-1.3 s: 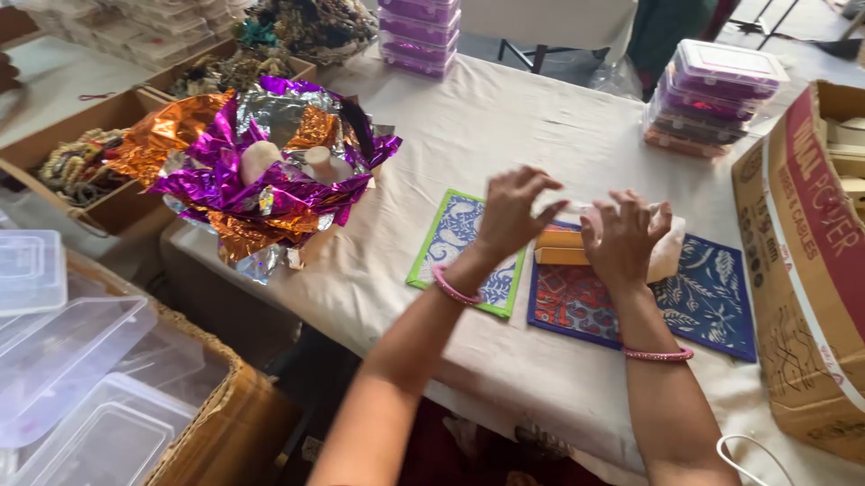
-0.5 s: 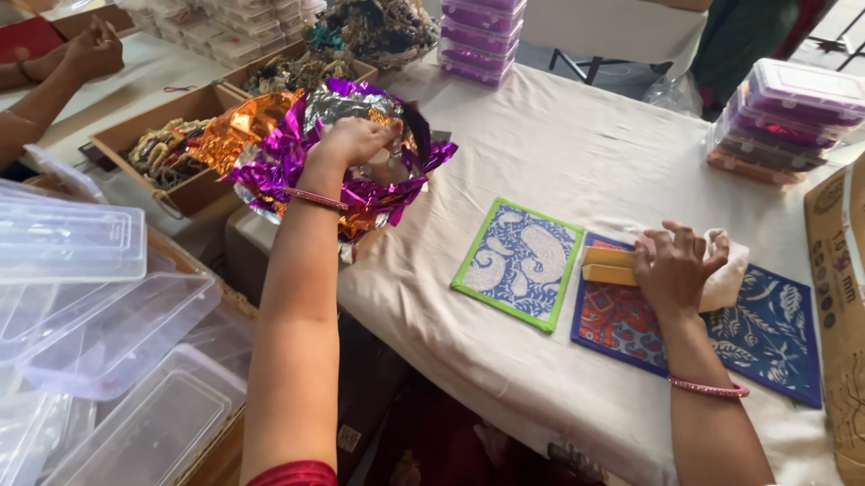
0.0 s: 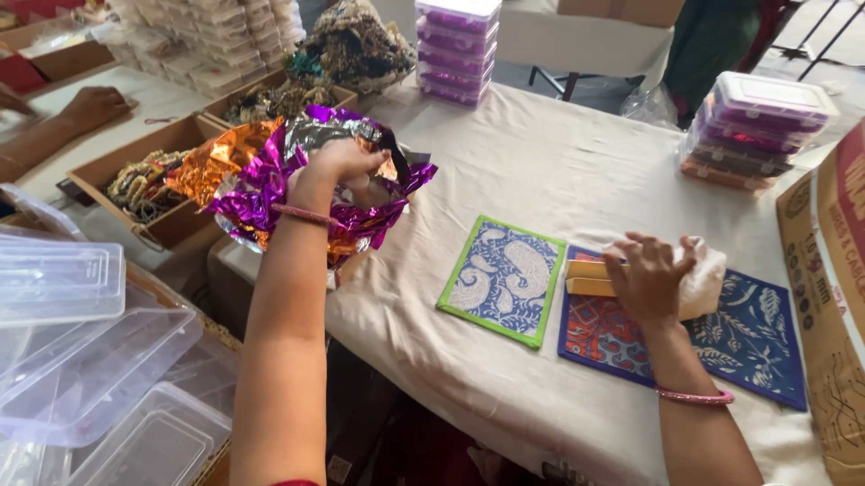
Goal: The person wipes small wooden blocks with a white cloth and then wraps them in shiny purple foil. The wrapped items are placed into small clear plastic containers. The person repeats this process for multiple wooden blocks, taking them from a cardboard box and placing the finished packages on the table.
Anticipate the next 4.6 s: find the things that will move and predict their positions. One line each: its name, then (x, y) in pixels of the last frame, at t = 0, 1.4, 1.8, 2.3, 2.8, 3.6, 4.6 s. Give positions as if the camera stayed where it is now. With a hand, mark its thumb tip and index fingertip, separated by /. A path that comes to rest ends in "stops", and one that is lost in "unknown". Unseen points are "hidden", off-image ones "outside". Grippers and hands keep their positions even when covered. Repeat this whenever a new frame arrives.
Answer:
pair of wooden blocks: (592, 278) (591, 273) (598, 277) (612, 273) stops
purple foil sheet: hidden hidden hidden hidden (348, 195) (347, 190) (599, 214)
left hand: (388, 153)/(366, 163) (395, 114)/(378, 112) (357, 136)/(340, 136) (349, 200)/(330, 184) (348, 196)/(338, 194) (344, 202)/(336, 192) (501, 215)/(491, 179)
right hand: (605, 251)/(618, 247) (575, 281)/(592, 256) (588, 276)/(601, 249) (436, 253)/(445, 247) (370, 201)/(363, 166) (364, 191)/(358, 180) (645, 241)/(651, 241)

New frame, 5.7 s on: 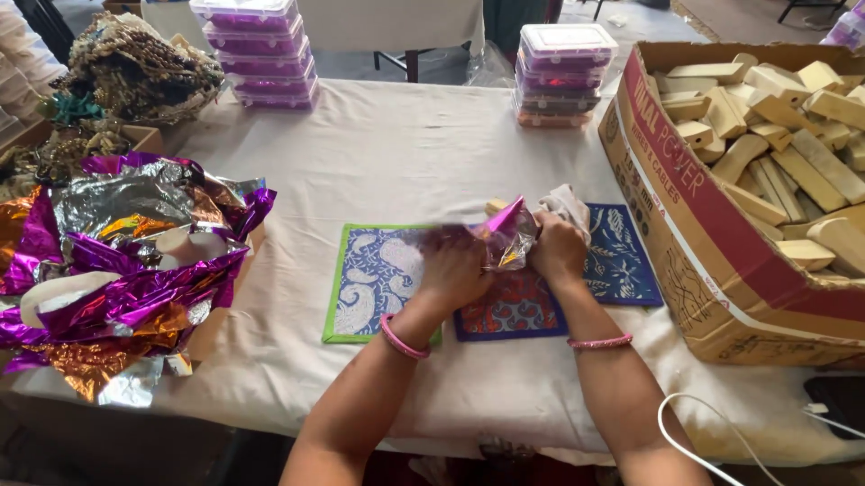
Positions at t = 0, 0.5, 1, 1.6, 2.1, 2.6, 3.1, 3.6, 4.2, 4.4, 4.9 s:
pair of wooden blocks: (497, 209) (503, 200) (510, 188) (471, 253) (475, 256) (471, 257) (461, 258) hidden hidden hidden hidden
purple foil sheet: (495, 238) (469, 242) (471, 235) (459, 262) (474, 230) (478, 233) (466, 235) (470, 241) (467, 230) (462, 221) (459, 236)
left hand: (489, 270)/(480, 255) (476, 263)/(455, 204) (489, 266)/(478, 219) (465, 281)/(460, 225) (460, 273)/(466, 242) (458, 273)/(464, 240) (458, 275)/(461, 247) (463, 249)/(470, 239) (461, 242)/(455, 239) (460, 239)/(451, 236) (459, 237)/(443, 229)
right hand: (525, 230)/(533, 219) (526, 228)/(526, 218) (511, 214)/(527, 186) (479, 271)/(479, 234) (488, 273)/(482, 240) (494, 275)/(491, 236) (480, 318)/(473, 266) (486, 257)/(487, 248) (483, 242)/(493, 233) (480, 241)/(481, 235) (462, 266)/(465, 239)

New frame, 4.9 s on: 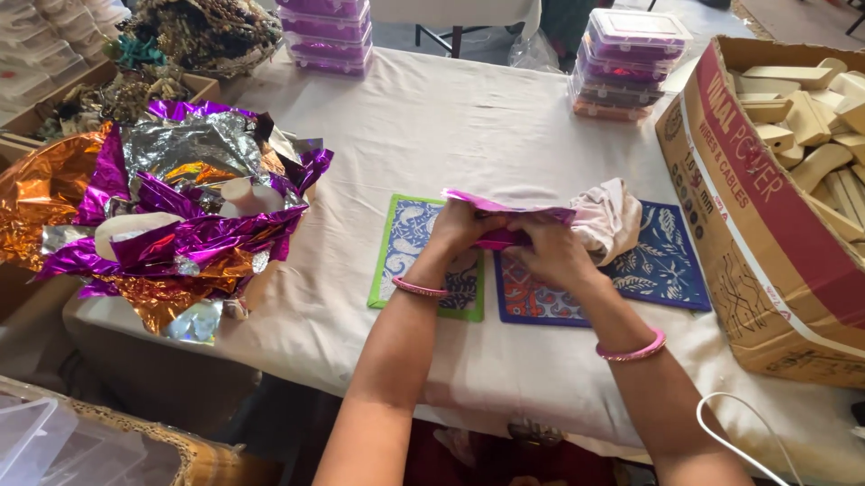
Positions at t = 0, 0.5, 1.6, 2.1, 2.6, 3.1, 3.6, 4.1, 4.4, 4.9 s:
purple foil sheet: (506, 221) (512, 206) (521, 230) (518, 223) (518, 230) (519, 237) (519, 236) (518, 242) (523, 241) (526, 237)
left hand: (505, 222)/(488, 213) (525, 249)/(512, 231) (511, 261)/(515, 234) (518, 255)/(513, 229) (508, 259)/(512, 239) (517, 251)/(507, 236) (519, 236)/(506, 235) (515, 232)/(508, 232) stops
right hand: (507, 251)/(512, 225) (520, 252)/(513, 227) (546, 229)/(543, 209) (518, 256)/(522, 236) (529, 259)/(521, 243) (529, 247)/(519, 239) (528, 234)/(525, 235) (526, 230)/(523, 236) (531, 222)/(530, 226) (558, 217)/(563, 218)

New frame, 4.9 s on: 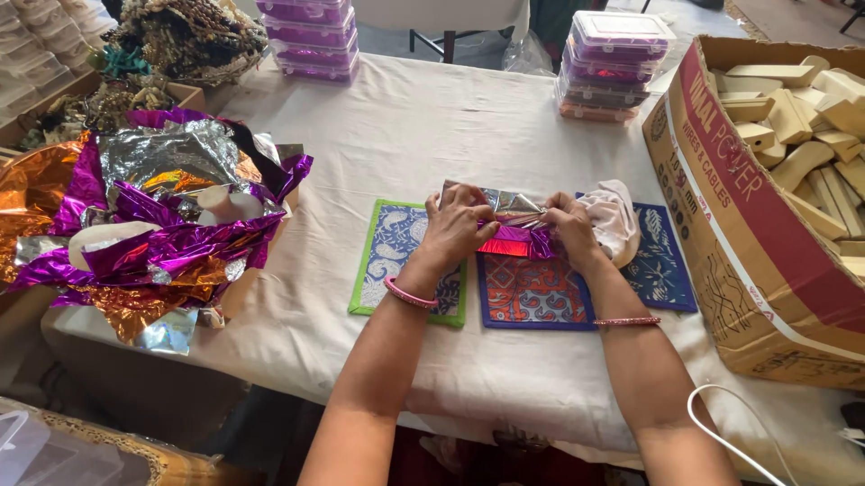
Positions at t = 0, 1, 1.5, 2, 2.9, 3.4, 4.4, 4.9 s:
purple foil sheet: (511, 234) (492, 232) (492, 235) (504, 220) (499, 223) (478, 221) (468, 215) (467, 216)
left hand: (498, 229)/(493, 224) (481, 234)/(470, 223) (483, 224)/(478, 218) (512, 241)/(502, 194) (489, 220)/(497, 206) (457, 226)/(455, 212) (23, 453)/(8, 447) outside
right hand: (543, 213)/(548, 214) (515, 228)/(523, 225) (504, 254)/(509, 223) (520, 236)/(523, 214) (519, 227)/(508, 212) (509, 226)/(498, 209) (496, 226)/(496, 207) (495, 226)/(495, 207)

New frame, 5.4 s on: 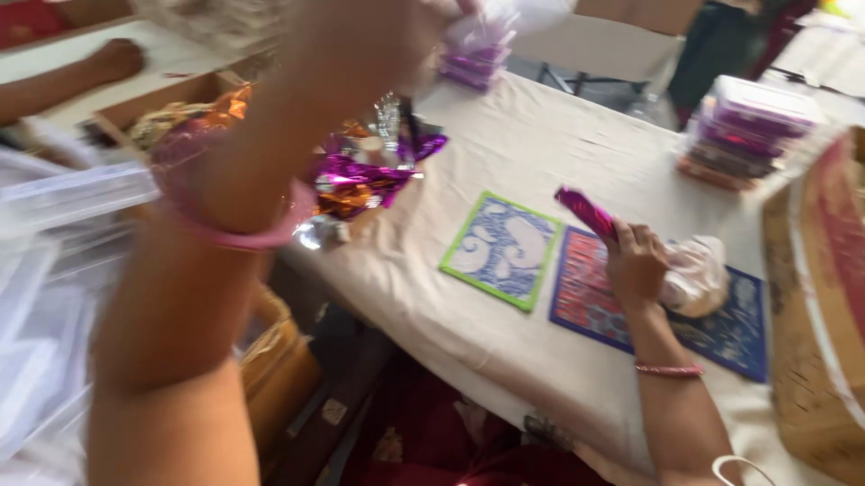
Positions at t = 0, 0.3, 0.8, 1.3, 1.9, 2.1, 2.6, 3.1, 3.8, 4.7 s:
purple foil sheet: (587, 213) (639, 201) (573, 217) (582, 241) (580, 246) (576, 248) (574, 243) (575, 243) (591, 249) (632, 205)
clear plastic container: (372, 167) (582, 176) (586, 225) (587, 221) (583, 232) (583, 236) (576, 228) (578, 224) (597, 235) (635, 177)
right hand: (607, 236)/(616, 221) (640, 228)/(660, 216) (602, 238)/(607, 217) (595, 250)/(593, 232) (593, 257)/(594, 233) (593, 253)/(593, 233) (589, 251)/(604, 239) (589, 252)/(601, 238) (850, 267)/outside (641, 235)/(638, 232)

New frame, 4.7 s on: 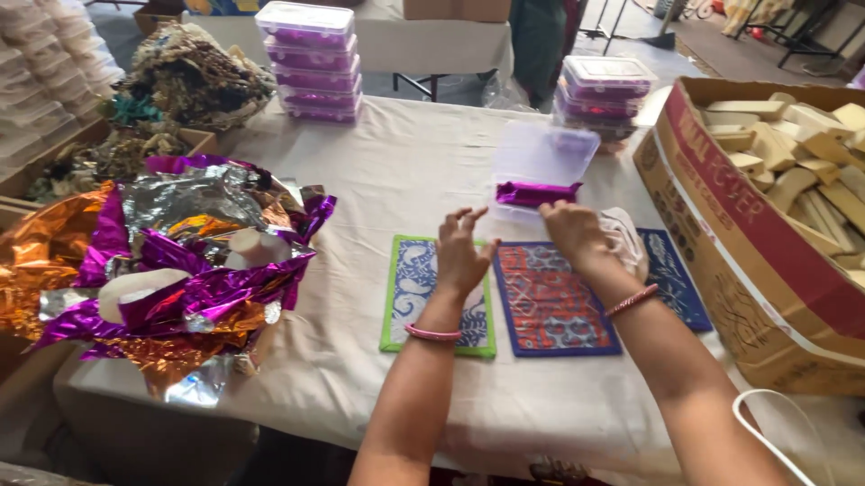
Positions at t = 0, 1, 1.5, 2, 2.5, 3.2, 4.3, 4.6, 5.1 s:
purple foil sheet: (537, 194) (569, 184) stops
clear plastic container: (541, 178) (588, 166) stops
curved wooden block: hidden hidden hidden hidden hidden (575, 169) (537, 260) (537, 260) hidden
wooden block: hidden hidden hidden hidden hidden hidden (454, 226) (468, 229) (484, 250)
wooden block: hidden hidden hidden hidden hidden hidden hidden (820, 165) (511, 237)
left hand: (497, 239)/(484, 208) (489, 250)/(477, 228) (493, 250)/(481, 228) (496, 251)/(484, 229) (495, 252)/(483, 231) (512, 232)/(521, 213) (475, 237)/(471, 223) (484, 222)/(481, 230) (483, 218)/(489, 209)
right hand: (554, 218)/(550, 216) (809, 163)/(801, 156) (768, 167)/(743, 150) (740, 182)/(734, 159) (748, 207)/(766, 179) (618, 187)/(626, 173) (751, 135)/(792, 107) (811, 184)/(820, 162) (544, 256)/(545, 245)

